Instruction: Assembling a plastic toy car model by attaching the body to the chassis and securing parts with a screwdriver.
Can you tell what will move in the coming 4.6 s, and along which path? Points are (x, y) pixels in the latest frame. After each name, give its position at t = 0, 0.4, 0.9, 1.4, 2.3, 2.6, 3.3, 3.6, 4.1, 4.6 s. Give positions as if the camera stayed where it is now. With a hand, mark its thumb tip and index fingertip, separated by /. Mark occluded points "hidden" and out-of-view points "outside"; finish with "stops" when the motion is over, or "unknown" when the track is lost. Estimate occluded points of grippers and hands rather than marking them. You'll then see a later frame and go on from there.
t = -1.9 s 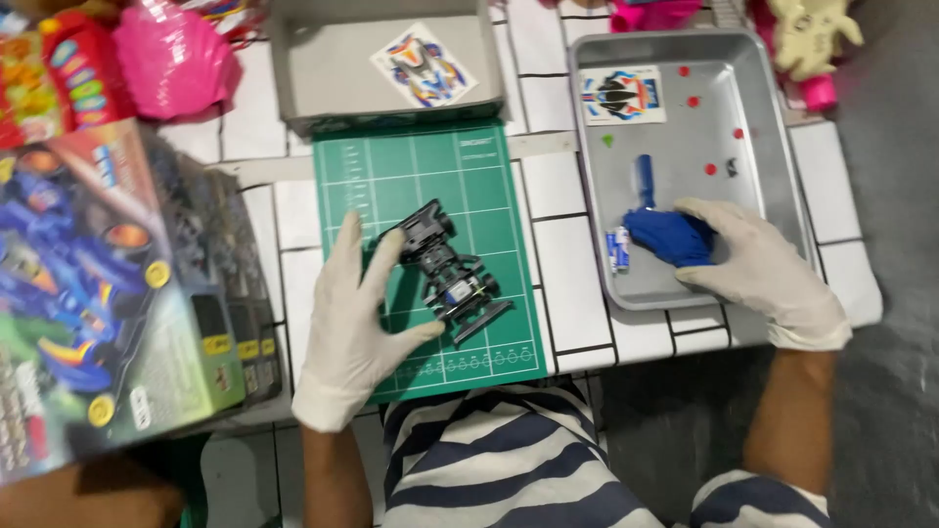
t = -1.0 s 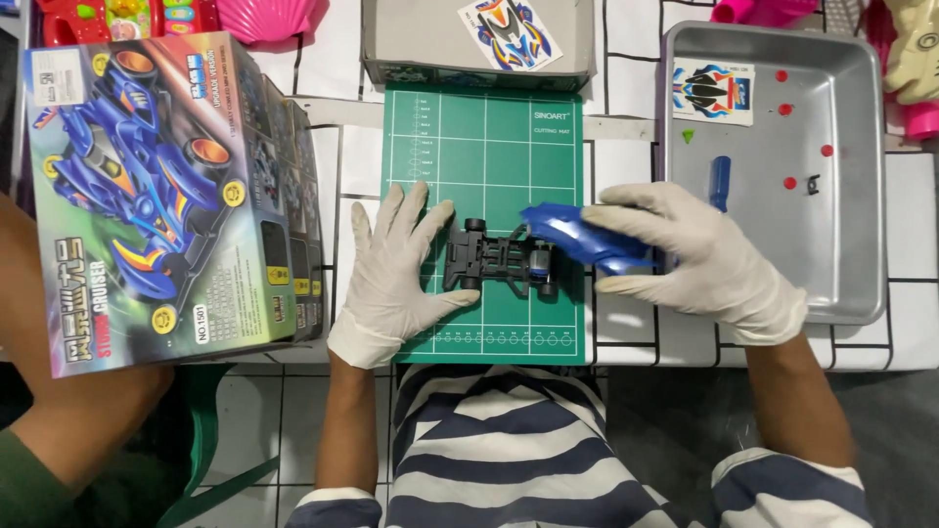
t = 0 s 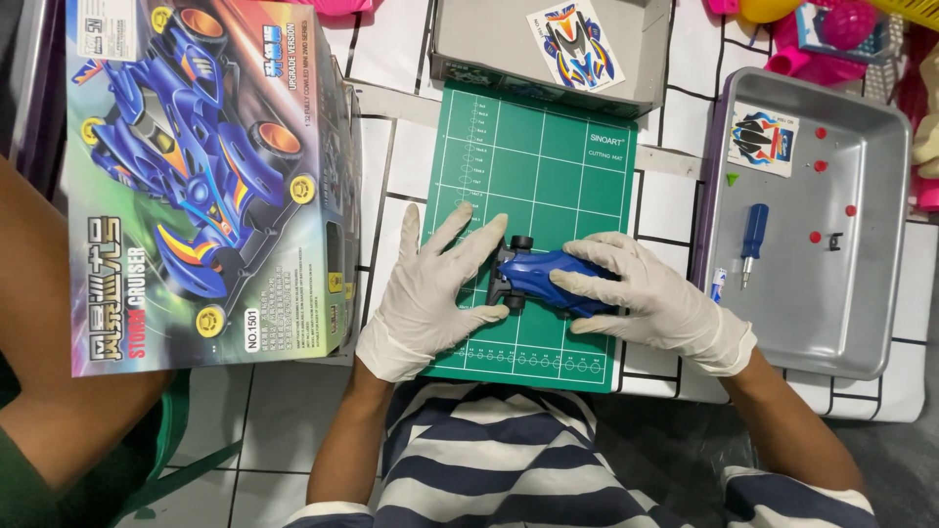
black toy car chassis: (546, 279) (545, 280) (542, 284) (551, 283) (597, 346) (598, 354) (593, 319) (595, 308) (592, 294) (606, 292)
blue toy car body: (558, 282) (555, 281) (549, 284) (551, 281) (587, 363) (580, 374) (575, 340) (586, 327) (585, 311) (602, 308)
small black body clip: (835, 242) (835, 242) (835, 242) (835, 242) (835, 242) (835, 242) (835, 242) (835, 242) (860, 232) hidden
left hand: (508, 318)/(503, 221) (512, 322)/(502, 218) (508, 320)/(524, 253) (511, 319)/(534, 262) (615, 376)/(615, 326) (640, 352)/(640, 323) (606, 320)/(624, 298) (603, 309)/(635, 287) (595, 303)/(622, 279) (634, 310)/(632, 276)
right hand: (572, 328)/(556, 280) (564, 328)/(547, 274) (557, 308)/(554, 244) (590, 301)/(620, 266) (633, 373)/(654, 325) (630, 364)/(645, 336) (704, 332)/(741, 271) (852, 245)/(856, 247) (869, 250)/(855, 234) (649, 319)/(656, 318)

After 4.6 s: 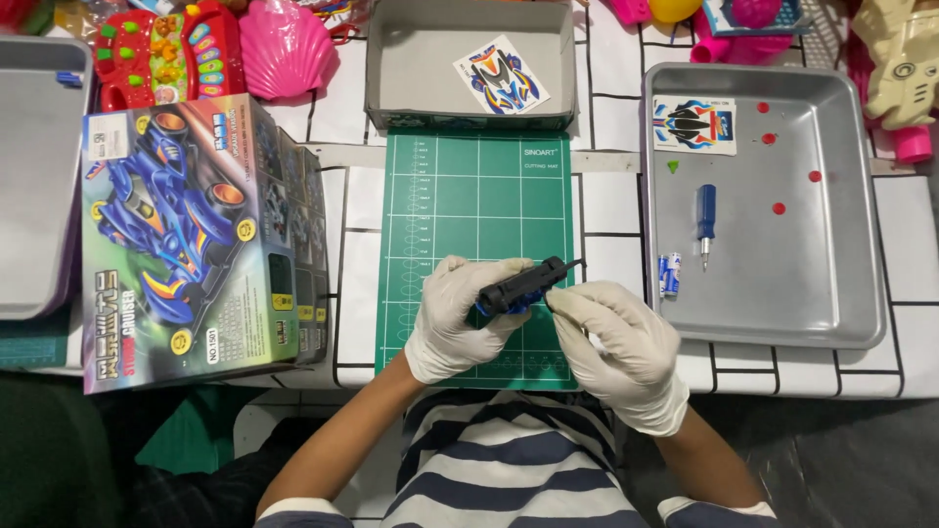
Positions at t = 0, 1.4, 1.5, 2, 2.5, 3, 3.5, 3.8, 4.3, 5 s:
black toy car chassis: (524, 285) (505, 306) (504, 305) (496, 311) (410, 251) (429, 260) (447, 278) stops
blue toy car body: (527, 301) (511, 323) (510, 325) (501, 337) (407, 251) (425, 250) (447, 274) stops
left hand: (539, 296)/(524, 264) (537, 308)/(519, 273) (531, 312)/(520, 272) (513, 311)/(506, 273) (424, 246)/(399, 240) (442, 243)/(397, 217) (461, 333)/(360, 277) (440, 329)/(353, 301) (457, 347)/(396, 297) (465, 368)/(404, 267)
right hand: (553, 301)/(550, 298) (525, 311)/(552, 251) (519, 310)/(545, 253) (492, 317)/(515, 278) (582, 283)/(576, 244) (560, 300)/(542, 264) (559, 306)/(542, 273) (558, 302)/(545, 267) (629, 347)/(614, 340) (755, 247)/(743, 241)

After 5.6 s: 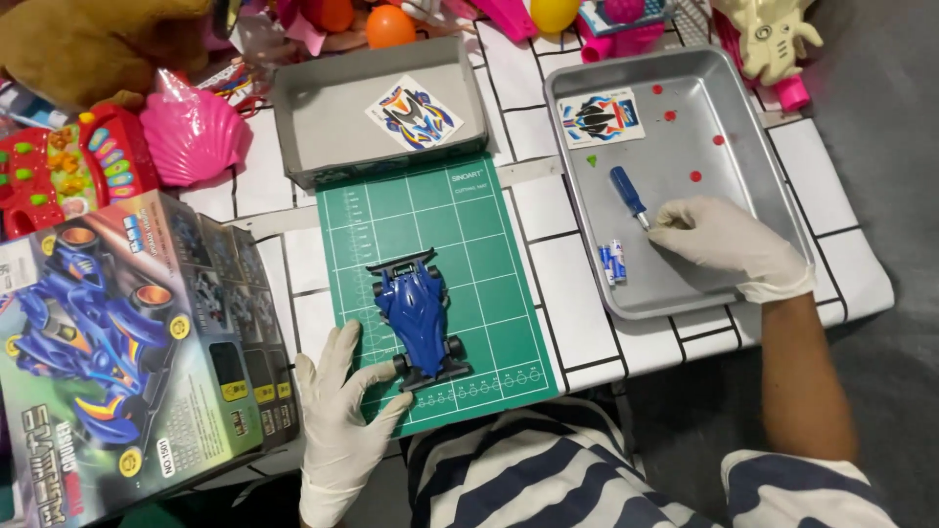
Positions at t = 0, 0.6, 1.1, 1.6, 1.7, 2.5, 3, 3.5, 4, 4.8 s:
black toy car chassis: (418, 320) (418, 320) (418, 320) (425, 327) (422, 329) (426, 318) (433, 316) stops
blue toy car body: (417, 315) (417, 315) (417, 315) (431, 323) (426, 324) (427, 317) (433, 315) stops
small red roller: hidden hidden (676, 182) (699, 166) (669, 187) (505, 278) (494, 288) stops
blue-handled screwdriver: (631, 198) (652, 206) stops
left hand: (409, 393)/(395, 373) (414, 398)/(393, 362) (425, 371)/(303, 297) (411, 366)/(412, 296) (438, 359)/(406, 295) (436, 333)/(403, 286) (442, 333)/(409, 288) (453, 339)/(416, 291) stops
right hand: (655, 231)/(669, 248) (684, 233)/(694, 247) (688, 188)/(680, 177) (725, 155)/(703, 154) (687, 186)/(670, 179) (513, 281)/(499, 269) (498, 290)/(490, 279) stops

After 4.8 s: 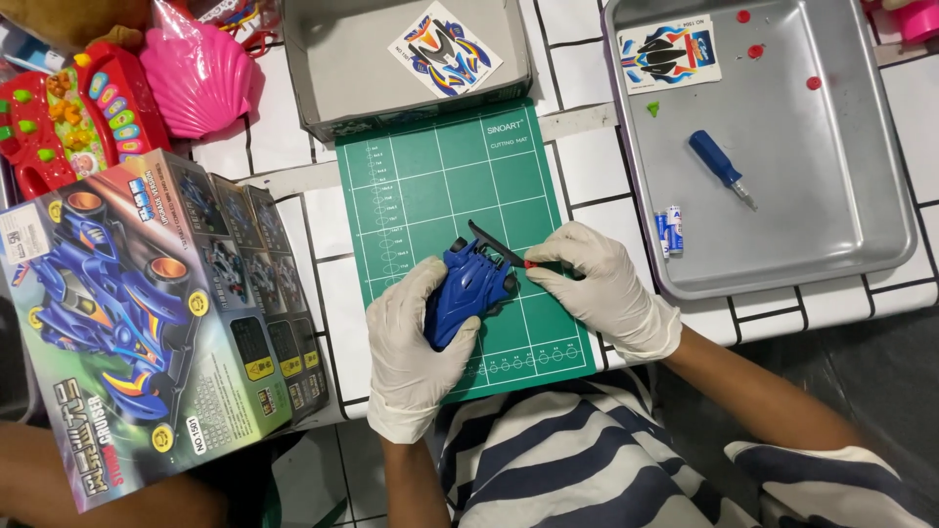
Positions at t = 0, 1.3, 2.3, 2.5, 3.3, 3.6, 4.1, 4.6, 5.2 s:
black toy car chassis: (465, 295) (463, 296) (463, 295) (463, 296) (467, 298) (472, 301) (467, 313) (482, 307) (459, 307)
blue toy car body: (465, 293) (463, 295) (462, 295) (463, 295) (466, 297) (471, 299) (469, 310) (493, 304) (465, 306)
small red roller: (530, 264) (527, 269) (529, 267) (528, 268) (533, 270) (540, 268) (535, 329) (541, 335) (508, 352)
small red roller: (813, 84) (813, 84) (813, 84) (813, 84) (813, 84) (812, 81) (809, 75) (807, 68) (532, 271)
left hand: (480, 317)/(442, 267) (480, 319)/(441, 269) (480, 320)/(441, 275) (481, 319)/(442, 275) (485, 333)/(418, 265) (488, 354)/(425, 295) (420, 304)/(417, 272) (528, 308)/(460, 261) (493, 319)/(458, 263)
right hand: (526, 268)/(523, 255) (523, 270)/(519, 258) (534, 268)/(527, 250) (532, 268)/(524, 256) (724, 171)/(706, 150) (824, 83)/(833, 91) (818, 83)/(802, 87) (816, 80)/(798, 61) (544, 273)/(522, 259)

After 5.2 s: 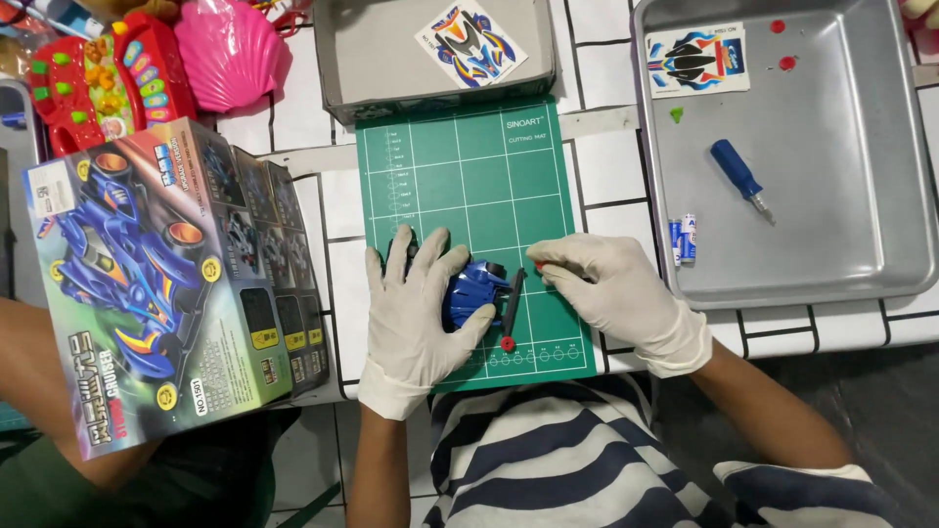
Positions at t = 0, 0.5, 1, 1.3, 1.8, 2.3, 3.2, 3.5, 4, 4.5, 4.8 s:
black toy car chassis: (464, 295) (458, 294) (460, 297) (472, 297) (461, 294) (451, 295) (486, 255) (484, 248) (497, 218) (477, 241) (480, 241)
blue toy car body: (469, 295) (465, 294) (467, 296) (478, 297) (467, 294) (450, 293) (491, 251) (486, 239) (500, 213) (485, 238) (487, 239)
small red roller: (538, 265) (522, 272) (521, 271) (529, 272) (532, 275) (525, 285) (535, 314) (534, 312) (502, 309) hidden hidden
small red roller: (786, 63) (786, 63) (786, 63) (786, 63) (785, 64) hidden hidden hidden (829, 59) (822, 53) (693, 139)
left hand: (496, 309)/(466, 252) (491, 308)/(464, 250) (492, 309)/(464, 251) (498, 309)/(471, 256) (476, 326)/(424, 271) (481, 325)/(402, 289) (520, 294)/(465, 220) (540, 260)/(459, 259) (526, 259)/(470, 225) (473, 272)/(476, 215) (477, 267)/(486, 226)
right hand: (550, 269)/(529, 253) (522, 272)/(512, 262) (522, 279)/(519, 247) (566, 301)/(574, 297) (799, 64)/(790, 70) (792, 59)/(784, 60) (856, 64)/(839, 38) (849, 75)/(832, 56) (841, 71)/(828, 55) (830, 62)/(824, 43) (689, 152)/(691, 125)

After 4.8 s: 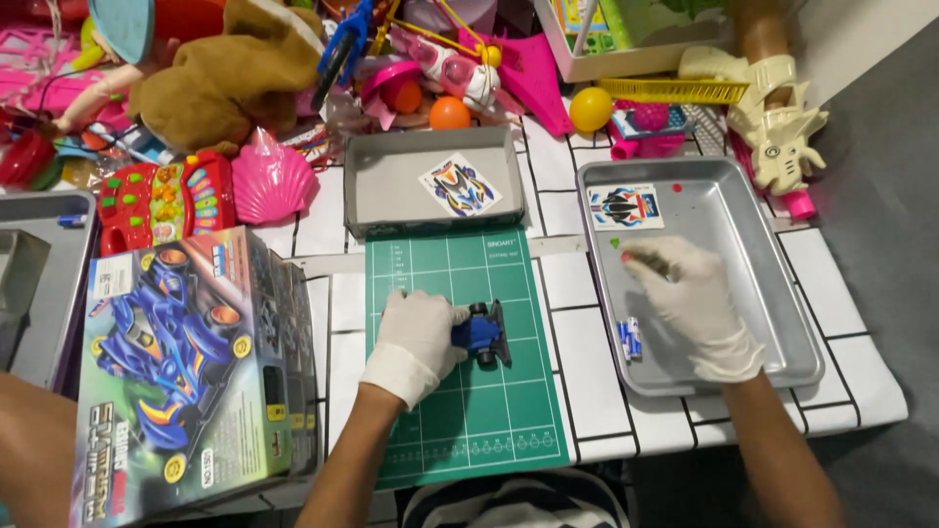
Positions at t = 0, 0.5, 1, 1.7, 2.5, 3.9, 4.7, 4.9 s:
black toy car chassis: (464, 334) (456, 335) (456, 347) (456, 345) (456, 342) (473, 315) (468, 321) (465, 324)
blue toy car body: (469, 333) (462, 334) (462, 347) (461, 346) (461, 342) (477, 314) (473, 319) (471, 323)
small red roller: (627, 258) (579, 269) (500, 318) (500, 320) (499, 319) (508, 278) (505, 283) (499, 286)
left hand: (460, 357)/(469, 322) (449, 353)/(468, 318) (455, 366)/(472, 329) (455, 363)/(470, 327) (455, 364)/(470, 330) (486, 349)/(447, 307) (473, 352)/(450, 305) (472, 353)/(446, 309)
right hand: (623, 266)/(622, 248) (582, 275)/(574, 265) (507, 321)/(494, 310) (504, 320)/(491, 306) (501, 323)/(494, 311) (673, 191)/(673, 192) (679, 190)/(676, 184) (681, 184)/(676, 180)

